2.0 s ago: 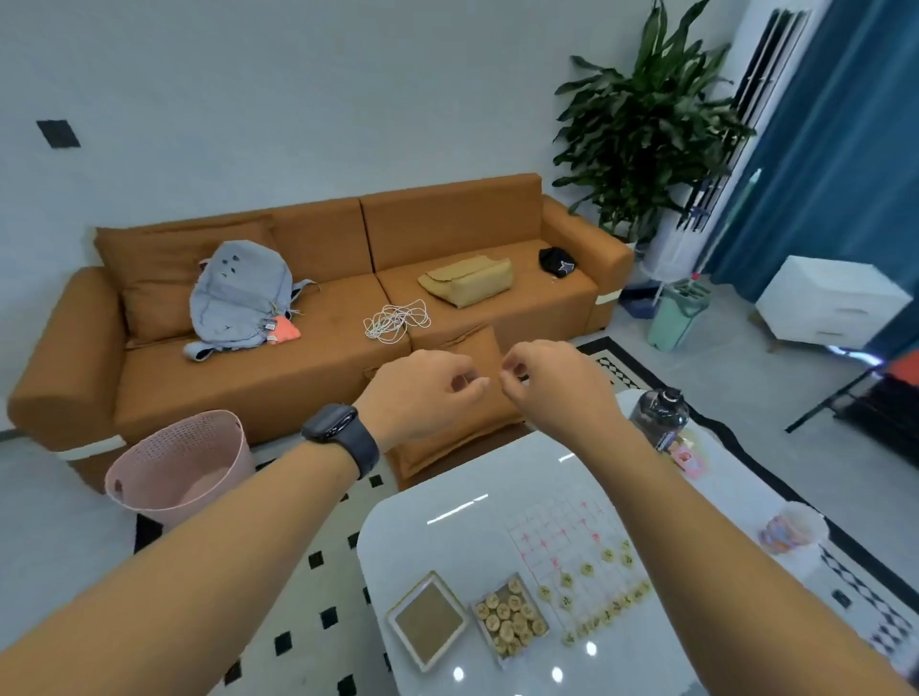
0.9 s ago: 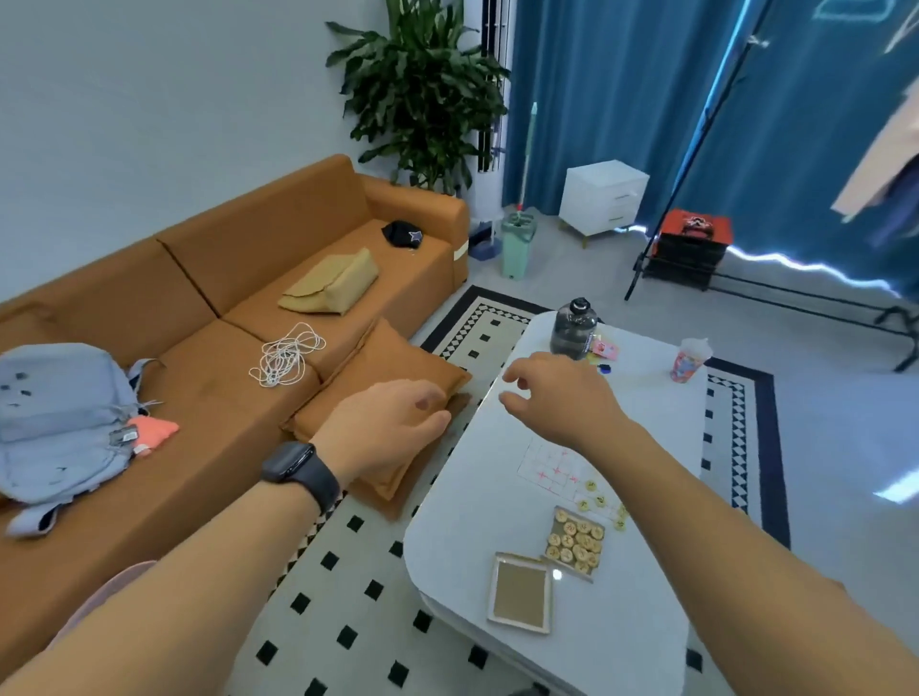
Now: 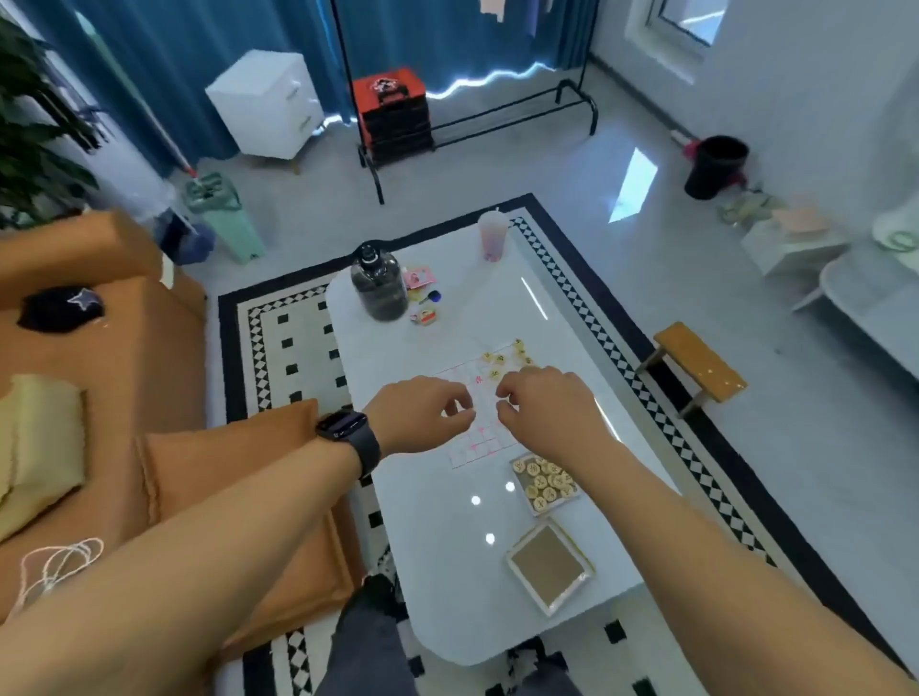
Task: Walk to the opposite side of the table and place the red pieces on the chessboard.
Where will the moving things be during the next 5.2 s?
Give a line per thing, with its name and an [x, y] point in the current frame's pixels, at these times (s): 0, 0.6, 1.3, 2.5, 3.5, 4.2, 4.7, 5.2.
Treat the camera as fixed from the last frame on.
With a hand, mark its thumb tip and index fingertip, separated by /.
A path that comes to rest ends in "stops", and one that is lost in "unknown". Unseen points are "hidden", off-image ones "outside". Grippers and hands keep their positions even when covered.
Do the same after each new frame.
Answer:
left hand: [475, 404]/[472, 404] [421, 364]/[423, 369] [407, 328]/[407, 334] [453, 379]/[439, 374] [456, 398]/[450, 389] [422, 416]/[419, 406] [424, 412]/[424, 410] [425, 419]/[443, 415]
right hand: [500, 394]/[498, 386] [439, 378]/[445, 390] [434, 334]/[438, 341] [476, 398]/[470, 412] [470, 400]/[473, 412] [449, 429]/[448, 439] [494, 468]/[508, 470] [467, 454]/[486, 449]

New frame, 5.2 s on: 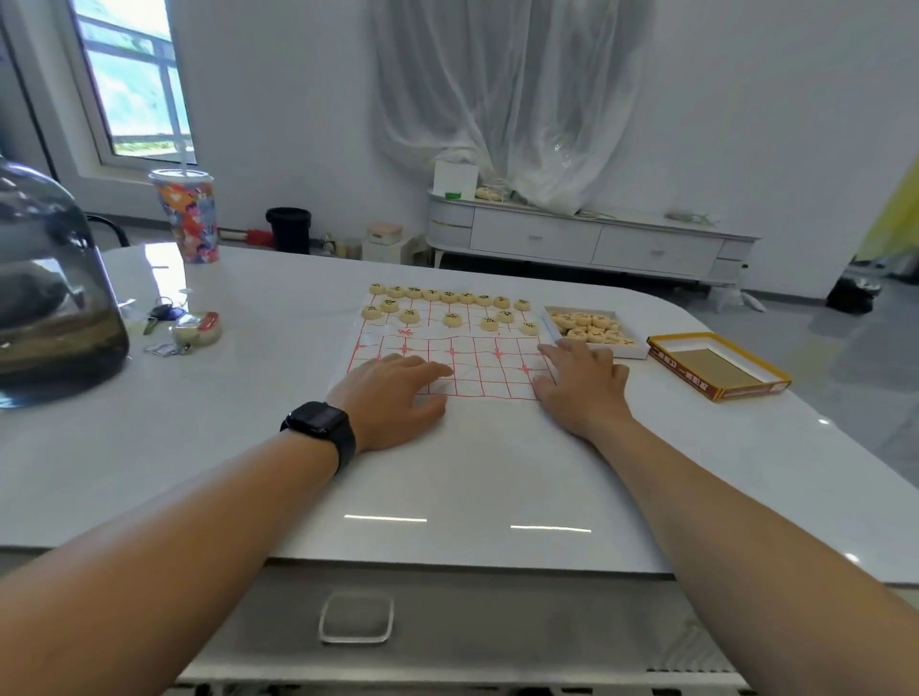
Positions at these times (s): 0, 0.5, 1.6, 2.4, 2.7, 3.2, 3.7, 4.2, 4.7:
white box tray of chess pieces: [592, 330] [592, 330] [579, 363] [580, 362] [567, 353] [577, 361] stops
round wooden red soldier piece: hidden hidden hidden hidden hidden hidden [549, 345] [501, 343] [478, 353]
left hand: [443, 390]/[451, 365] [440, 389]/[447, 376] [483, 379]/[501, 380] [453, 361]/[473, 360] [449, 369]/[465, 371] [431, 356]/[451, 356] [502, 357]/[498, 332] [509, 357]/[499, 331] [487, 362]/[480, 342]
right hand: [540, 372]/[542, 347] [539, 384]/[542, 348] [575, 340]/[568, 352] [592, 338]/[575, 337] [570, 364]/[569, 383] [564, 372]/[549, 370] [547, 335]/[550, 329] [558, 308]/[550, 316] [554, 351]/[563, 341]

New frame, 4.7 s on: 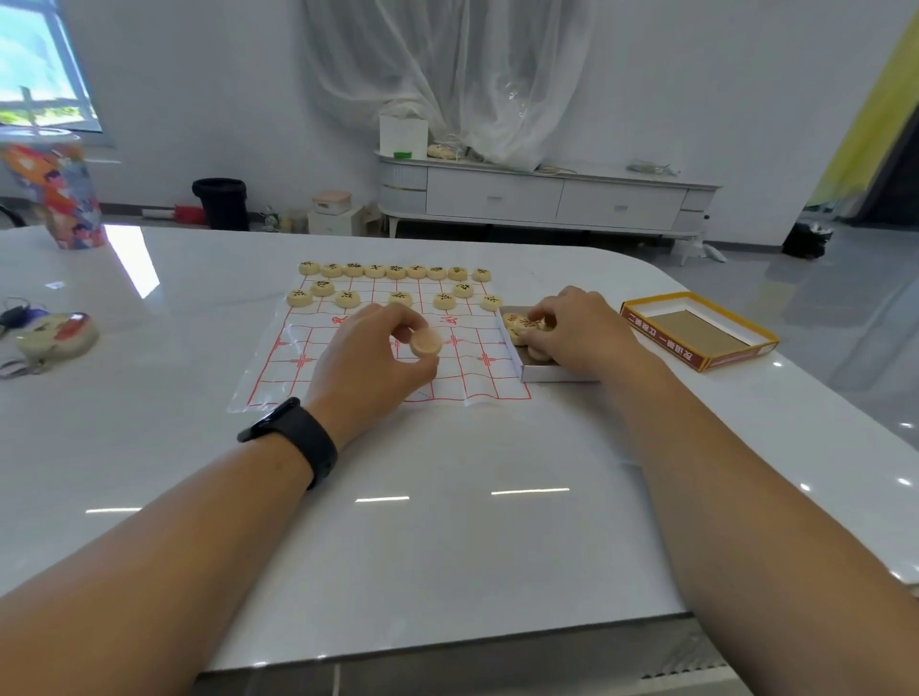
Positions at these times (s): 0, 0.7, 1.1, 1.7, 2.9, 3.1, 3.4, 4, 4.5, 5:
round wooden red soldier piece: [425, 342] [306, 327] [327, 318] [333, 336] stops
round wooden red elephant piece: [528, 330] [406, 310] [374, 335] [382, 339] [328, 394] stops
round wooden red elephant piece: hidden hidden hidden hidden hidden hidden hidden hidden [541, 332] [462, 317]
round wooden red general piece: hidden hidden hidden hidden hidden hidden hidden hidden [551, 326] [524, 311]
left hand: [437, 352]/[427, 328] [318, 326]/[302, 312] [337, 321]/[323, 300] [351, 333]/[325, 330] [273, 316]/[292, 322] [278, 325]/[297, 322] [407, 317]/[405, 322] [560, 340]/[515, 338] [569, 341]/[518, 346] [475, 319]/[446, 310]
right hand: [518, 329]/[528, 316] [392, 310]/[414, 290] [358, 338]/[381, 320] [369, 340]/[389, 326] [309, 402]/[331, 378] [336, 377]/[351, 354] [505, 297]/[506, 304] [546, 323]/[552, 311] [546, 317]/[557, 316] [516, 300]/[531, 291]

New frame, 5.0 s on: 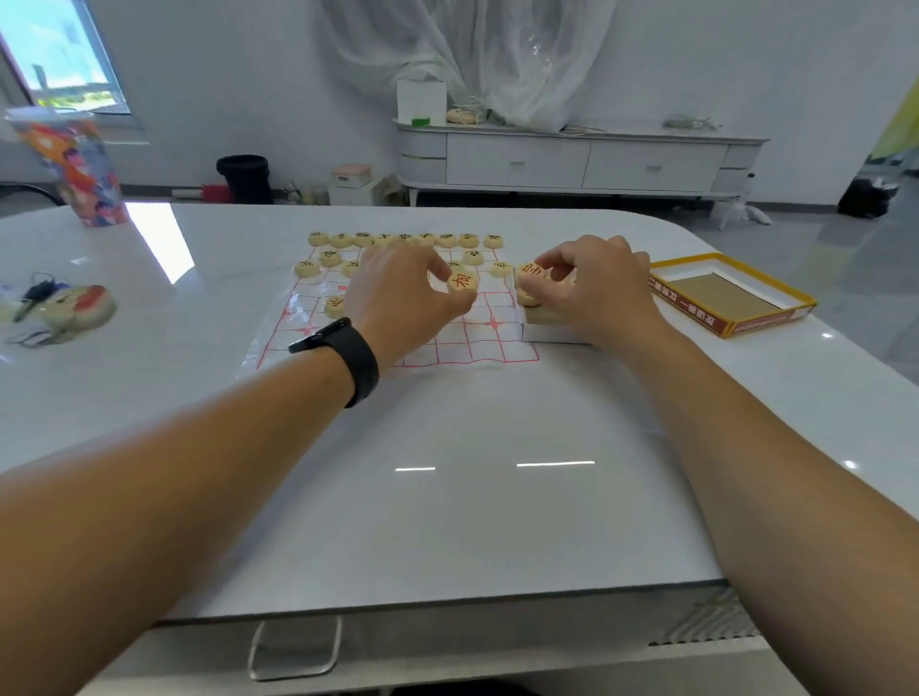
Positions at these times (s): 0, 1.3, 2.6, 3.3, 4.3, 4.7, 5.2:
round wooden red elephant piece: [462, 281] [377, 326] [468, 356] stops
round wooden red general piece: [531, 276] [402, 360] stops
round wooden red soldier piece: hidden hidden hidden hidden [534, 284] [427, 277] [334, 306]
round wooden red advisor piece: hidden hidden hidden hidden [565, 298] [485, 298] [432, 331]
left hand: [478, 283]/[449, 276] [384, 335]/[374, 312] [343, 310]/[361, 312] [396, 312]/[406, 309] [543, 285]/[522, 269] [444, 280]/[421, 261] [344, 307]/[328, 291]
right hand: [521, 263]/[539, 254] [401, 340]/[403, 313] [466, 359]/[469, 338] [595, 295]/[582, 290] [571, 295]/[584, 298] [475, 293]/[495, 280] [419, 329]/[435, 316]

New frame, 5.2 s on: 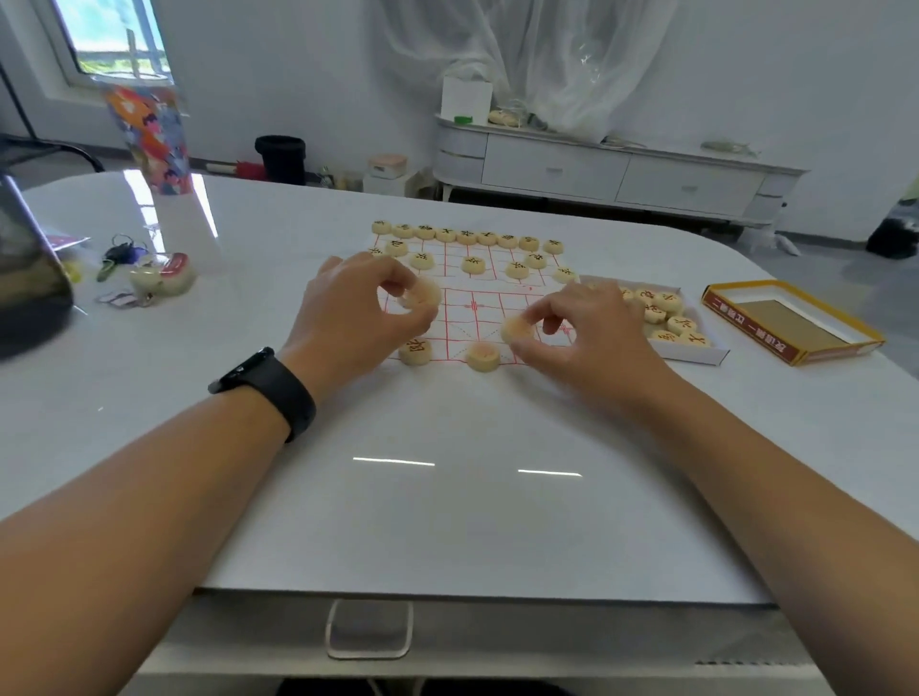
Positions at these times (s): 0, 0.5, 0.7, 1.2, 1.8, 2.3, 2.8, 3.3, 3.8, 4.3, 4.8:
round wooden red soldier piece: [422, 296] [439, 315] [460, 300] [476, 300] stops
round wooden red advisor piece: [515, 330] [517, 356] stops
round wooden red horse piece: hidden hidden hidden hidden hidden hidden hidden hidden [637, 302] [617, 267] [476, 258]
round wooden red chariot piece: hidden hidden hidden hidden hidden hidden hidden hidden hidden [647, 305] [551, 289]
left hand: [435, 298]/[416, 281] [448, 318]/[434, 295] [473, 303]/[450, 288] [488, 305]/[465, 291] [501, 294]/[517, 283] [504, 309]/[515, 303] [555, 280]/[553, 282] [617, 287]/[593, 282] [647, 298]/[607, 294] [631, 268]/[609, 253] [493, 263]/[477, 240]
right hand: [511, 327]/[519, 316] [511, 356]/[514, 332] [525, 335]/[521, 310] [543, 324]/[533, 310] [678, 292]/[658, 289] [615, 313]/[635, 309] [625, 298]/[645, 302] [628, 311]/[647, 312] [654, 316]/[676, 317] [655, 309]/[667, 311] [548, 297]/[556, 278]

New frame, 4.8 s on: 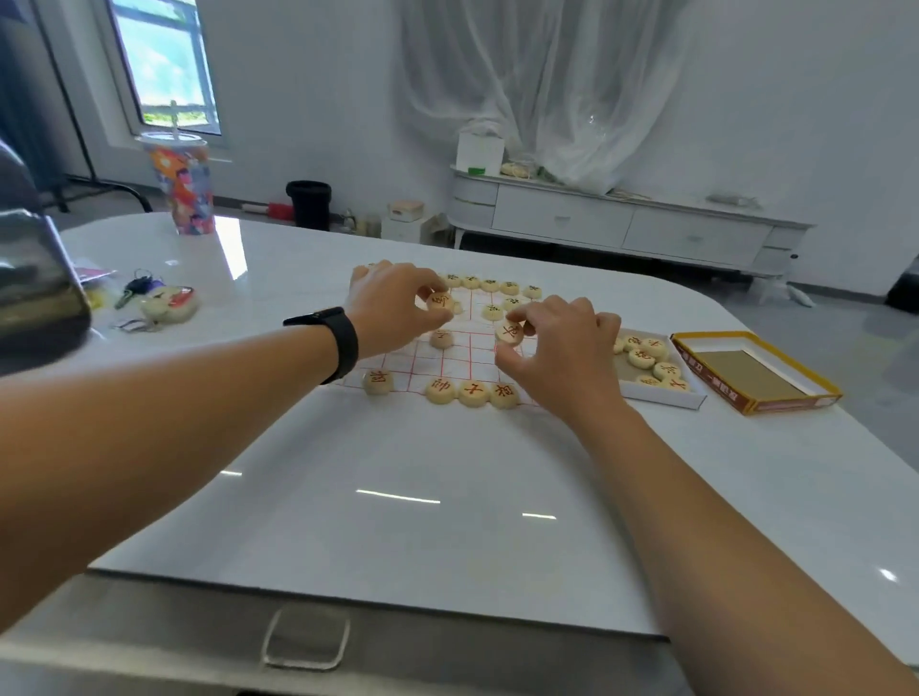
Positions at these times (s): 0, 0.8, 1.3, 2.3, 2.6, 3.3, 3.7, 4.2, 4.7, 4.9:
round wooden red horse piece: [439, 301] [288, 307] [288, 310] [312, 331] [336, 369] [337, 377] [337, 377] hidden hidden hidden
round wooden red chariot piece: [508, 332] [357, 297] [329, 361] [310, 373] [310, 373] [310, 373] [310, 373] hidden hidden hidden
left hand: [455, 306]/[445, 285] [299, 312]/[298, 293] [302, 312]/[290, 284] [326, 336]/[322, 314] [346, 373]/[350, 351] [350, 352]/[355, 341] [479, 354]/[484, 358] [627, 350]/[624, 353] [667, 381]/[664, 383] [663, 387]/[658, 387]
right hand: [501, 339]/[512, 321] [341, 303]/[360, 283] [317, 361]/[325, 338] [373, 317]/[369, 322] [423, 309]/[415, 323] [424, 309]/[414, 322] [542, 309]/[534, 322] [684, 348]/[676, 352] [689, 375]/[692, 387] [687, 381]/[686, 391]

